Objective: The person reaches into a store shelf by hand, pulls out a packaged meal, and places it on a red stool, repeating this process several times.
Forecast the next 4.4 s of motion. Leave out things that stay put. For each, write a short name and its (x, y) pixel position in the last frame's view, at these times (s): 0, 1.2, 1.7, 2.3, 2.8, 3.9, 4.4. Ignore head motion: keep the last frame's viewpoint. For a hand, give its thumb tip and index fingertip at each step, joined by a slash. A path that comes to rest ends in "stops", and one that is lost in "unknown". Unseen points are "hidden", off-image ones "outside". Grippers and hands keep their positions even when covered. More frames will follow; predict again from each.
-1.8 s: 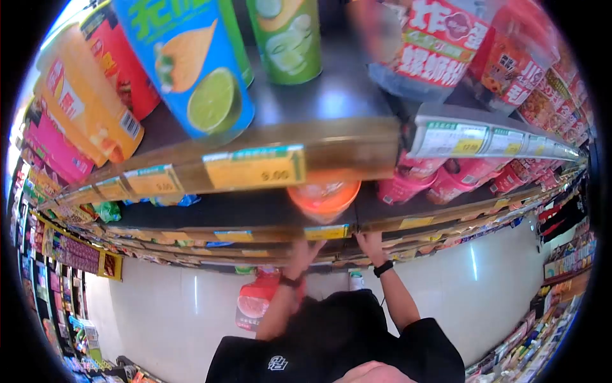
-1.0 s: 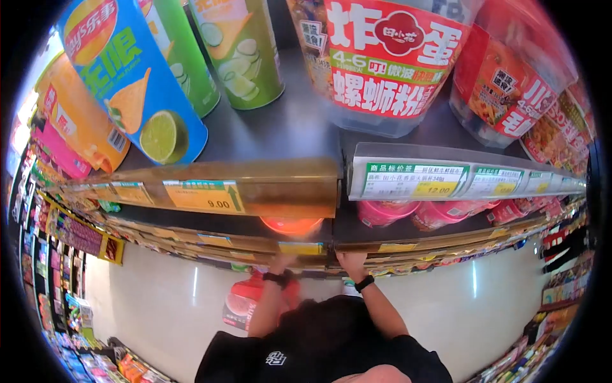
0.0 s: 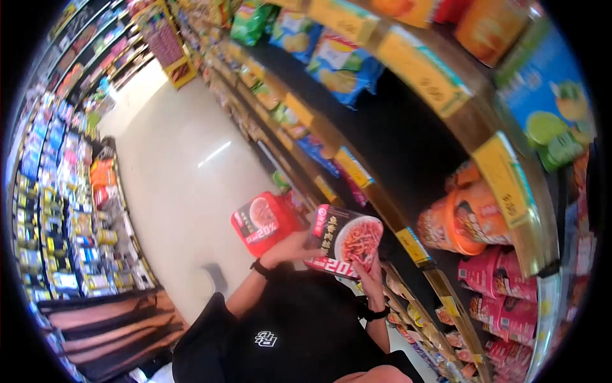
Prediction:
black and red shredded pork rice meal box: (344, 242) (254, 221) (248, 218) (256, 222) stops
left hand: (324, 254)/(323, 238) (240, 226)/(234, 223) (276, 216)/(259, 203) (386, 241)/(390, 232) (390, 232)/(392, 225) (371, 234)/(370, 227) (361, 253)/(359, 224)
right hand: (353, 263)/(367, 242) (276, 227)/(277, 223) (309, 246)/(309, 245) (403, 265)/(407, 263) (396, 251)/(401, 247) (396, 257)/(397, 255) (384, 270)/(401, 257)

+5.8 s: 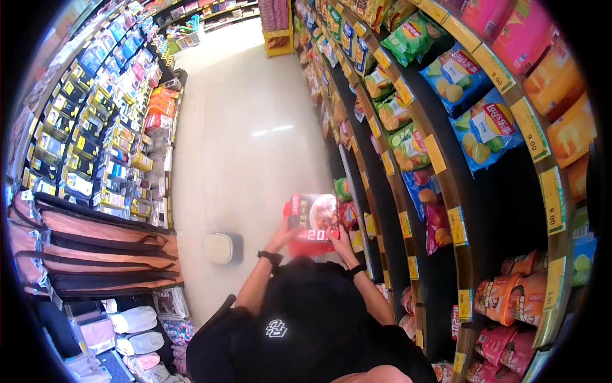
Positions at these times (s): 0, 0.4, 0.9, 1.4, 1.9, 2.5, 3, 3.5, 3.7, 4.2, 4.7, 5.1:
black and red spicy chicken rice meal box: hidden hidden hidden hidden hidden hidden hidden hidden (435, 338) (421, 323) (356, 249) (318, 218)
left hand: (302, 226)/(298, 217) (302, 226)/(299, 220) (305, 224)/(304, 219) (304, 225)/(287, 214) (329, 229)/(300, 210) (426, 302)/(437, 288) (439, 307)/(447, 299) (435, 305)/(443, 296) (442, 326)/(450, 316) (400, 326)/(416, 303) (332, 252)/(325, 222) (304, 218)/(299, 212)
right hand: (328, 231)/(331, 223) (331, 233)/(336, 226) (334, 230)/(338, 222) (338, 233)/(345, 223) (366, 253)/(364, 249) (435, 337)/(435, 337) (430, 342)/(431, 342) (428, 347)/(429, 344) (438, 348)/(442, 345) (420, 339)/(434, 334) (370, 262)/(384, 249) (334, 217)/(340, 205)

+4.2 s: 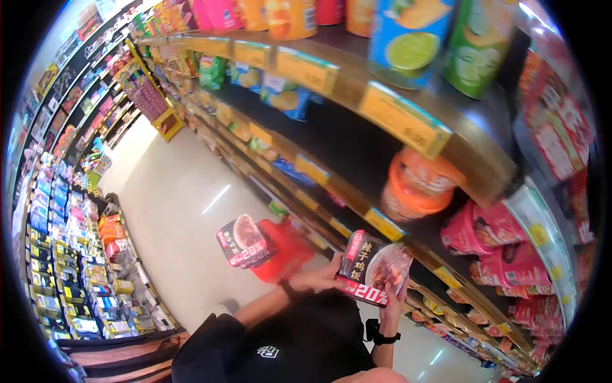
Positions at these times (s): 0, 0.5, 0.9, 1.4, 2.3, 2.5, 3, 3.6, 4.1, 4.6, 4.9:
black and red spicy chicken rice meal box: (374, 269) (265, 246) (232, 241) (234, 241) (237, 243) (234, 239) (279, 236) (391, 266) (405, 260) hidden hidden
left hand: (349, 285)/(353, 255) (250, 259)/(237, 242) (221, 248)/(219, 246) (223, 246)/(222, 242) (216, 251)/(213, 244) (222, 251)/(223, 245) (260, 255)/(257, 235) (365, 262)/(377, 238) (384, 243)/(385, 233) (389, 241)/(389, 231) (396, 252)/(396, 243)
right hand: (386, 283)/(404, 268) (276, 248)/(284, 231) (240, 233)/(244, 222) (244, 232)/(251, 222) (258, 237)/(261, 231) (246, 241)/(250, 228) (297, 246)/(306, 232) (400, 281)/(418, 273) (425, 274)/(431, 269) (420, 264)/(427, 263) (415, 263)/(425, 259)

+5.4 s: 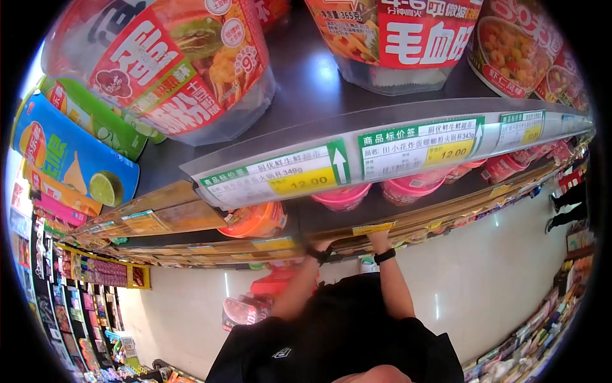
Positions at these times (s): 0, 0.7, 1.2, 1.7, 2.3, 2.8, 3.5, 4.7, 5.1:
black and red spicy chicken rice meal box: (240, 314) (240, 314) (243, 316) (244, 315) (255, 292) (306, 241) hidden hidden hidden
left hand: (343, 229)/(340, 226) (297, 263)/(294, 254) (240, 325)/(231, 326) (243, 330)/(245, 327) (252, 318)/(248, 311) (283, 268)/(275, 250) (286, 240)/(280, 235) (287, 223)/(279, 217) (287, 237)/(277, 230)
right hand: (361, 223)/(368, 211) (340, 238)/(337, 235) (272, 299)/(264, 301) (246, 319)/(244, 305) (262, 301)/(263, 285) (313, 251)/(321, 238) (310, 247)/(314, 238) (340, 212)/(341, 202) (328, 231)/(328, 221)

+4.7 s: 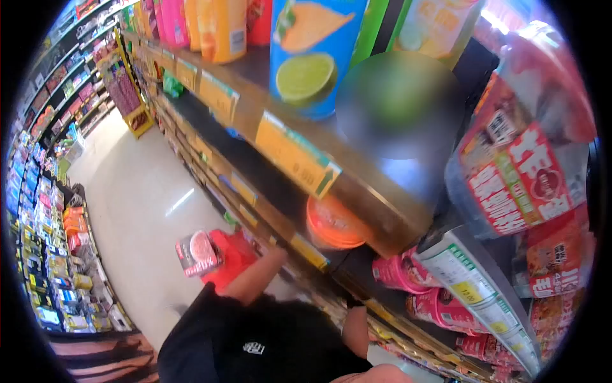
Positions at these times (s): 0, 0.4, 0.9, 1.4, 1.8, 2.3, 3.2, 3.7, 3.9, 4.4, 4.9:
black and red shredded pork rice meal box: (198, 253) (198, 253) (199, 254) (203, 254) (207, 256) (253, 264) (348, 289) (350, 287) stops
left hand: (309, 233)/(309, 223) (305, 246)/(303, 233) (197, 269)/(185, 259) (190, 265)/(182, 259) (193, 262)/(186, 255) (227, 266)/(224, 250) (344, 279)/(346, 272) (338, 268)/(339, 261) (348, 278)/(350, 265) (257, 281)/(250, 272) (209, 279)/(201, 273)
right hand: (352, 267)/(358, 261) (334, 272)/(340, 265) (229, 290)/(227, 277) (203, 255)/(211, 246) (215, 262)/(223, 257) (256, 286)/(269, 267) (366, 303)/(374, 299) (366, 297)/(372, 295) (366, 297)/(375, 296) (313, 304)/(325, 298) (247, 287)/(249, 275)

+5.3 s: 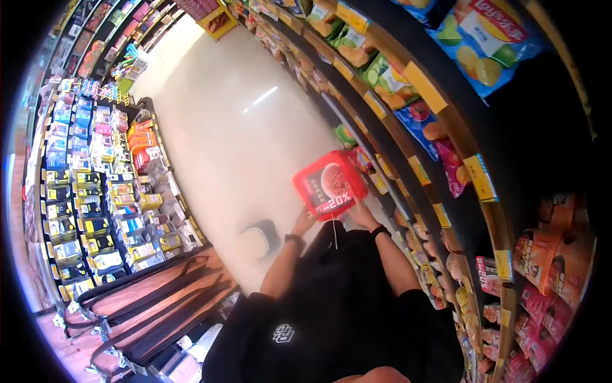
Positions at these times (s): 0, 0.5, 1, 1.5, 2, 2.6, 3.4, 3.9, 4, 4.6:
black and red shredded pork rice meal box: (328, 189) (327, 193) (359, 192) (446, 240) (465, 232) hidden hidden hidden hidden (475, 231)
black and red shredded pork rice meal box: (489, 276) (489, 276) (489, 276) hidden hidden hidden hidden (463, 298) (457, 297) (403, 227)
left hand: (320, 212)/(310, 200) (320, 206)/(318, 201) (344, 214)/(347, 199) (424, 243)/(442, 222) (459, 213)/(460, 206) (455, 211)/(455, 205) (477, 285)/(487, 272) (457, 284)/(469, 269) (456, 286)/(469, 272) (387, 228)/(386, 207)
right hand: (348, 211)/(355, 194) (341, 200)/(348, 191) (375, 219)/(388, 208) (438, 265)/(452, 267) (471, 253)/(482, 261) (469, 250)/(483, 263) (485, 287)/(493, 294) (465, 317)/(471, 306) (460, 312)/(467, 301) (411, 247)/(420, 226)

